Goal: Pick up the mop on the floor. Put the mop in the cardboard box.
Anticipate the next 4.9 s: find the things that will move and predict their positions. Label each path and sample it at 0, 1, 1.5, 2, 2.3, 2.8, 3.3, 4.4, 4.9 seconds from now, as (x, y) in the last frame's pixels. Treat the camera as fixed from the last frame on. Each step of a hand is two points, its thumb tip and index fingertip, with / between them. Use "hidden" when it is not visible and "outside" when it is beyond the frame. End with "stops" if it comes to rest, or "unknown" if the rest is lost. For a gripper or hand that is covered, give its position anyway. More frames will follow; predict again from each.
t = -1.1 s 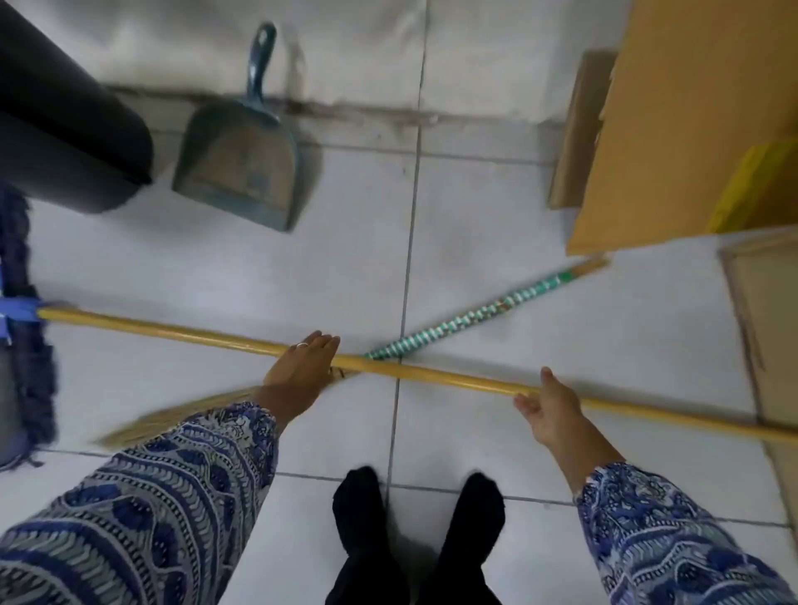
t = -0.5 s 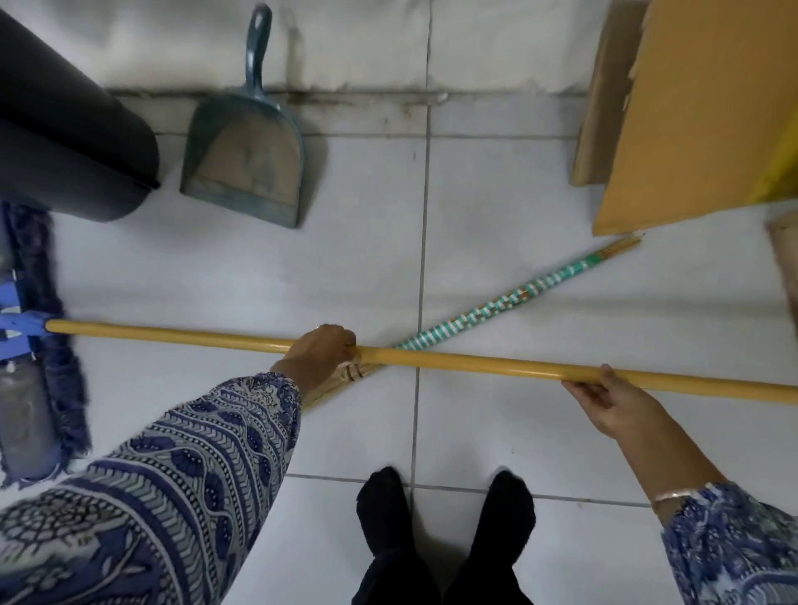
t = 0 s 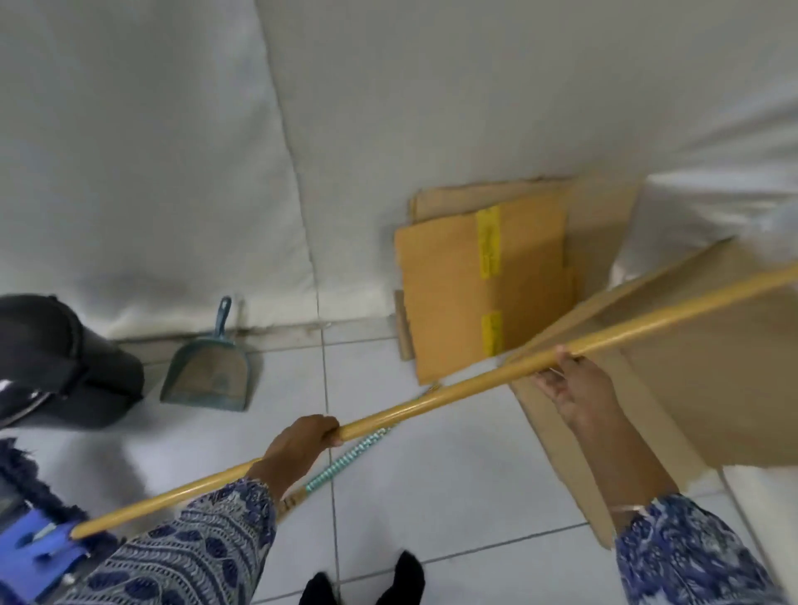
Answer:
blue flat mop with yellow handle: (430, 400) outside outside (732, 187) (716, 170) (706, 143) (683, 155) (756, 134) (749, 163)
left hand: (344, 435)/(339, 438) outside outside (797, 256)/(785, 255) (784, 237)/(765, 233) (771, 218)/(753, 217) (743, 220)/(725, 220) (755, 191)/(710, 197) (590, 296)/(543, 307)

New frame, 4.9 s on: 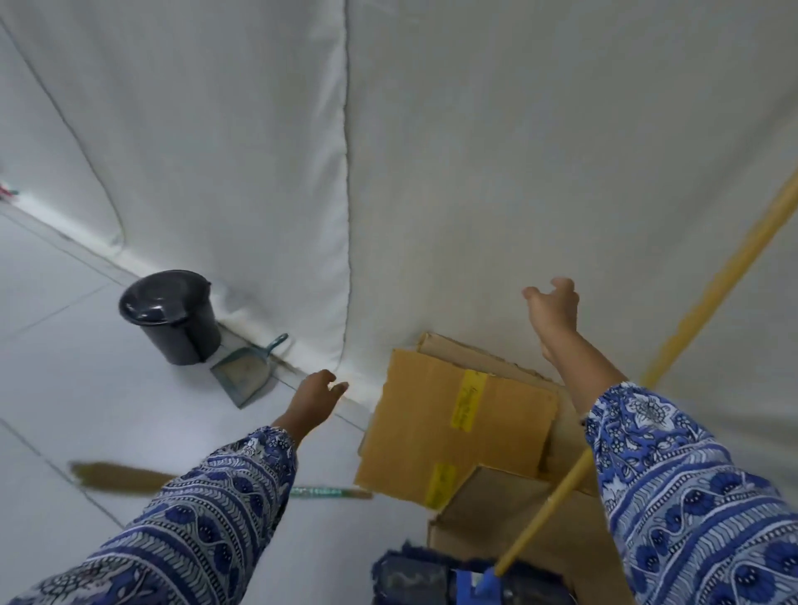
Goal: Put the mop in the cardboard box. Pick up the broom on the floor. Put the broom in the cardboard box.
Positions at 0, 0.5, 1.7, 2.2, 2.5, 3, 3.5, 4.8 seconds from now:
grass broom with green striped handle: (294, 492) (294, 492) (235, 493) (245, 395) (286, 364) (498, 457) (650, 547) (642, 588)
left hand: (346, 382)/(332, 380) (191, 393)/(185, 393) (223, 482)/(228, 479) (236, 396)/(238, 389) (281, 371)/(282, 361) (488, 470)/(493, 452) (653, 566)/(658, 541) (636, 594)/(629, 588)
right hand: (529, 287)/(554, 279) (333, 359)/(343, 360) (297, 479)/(303, 488) (312, 360)/(315, 362) (361, 300)/(369, 304) (668, 380)/(693, 387) outside (689, 521)/(687, 513)

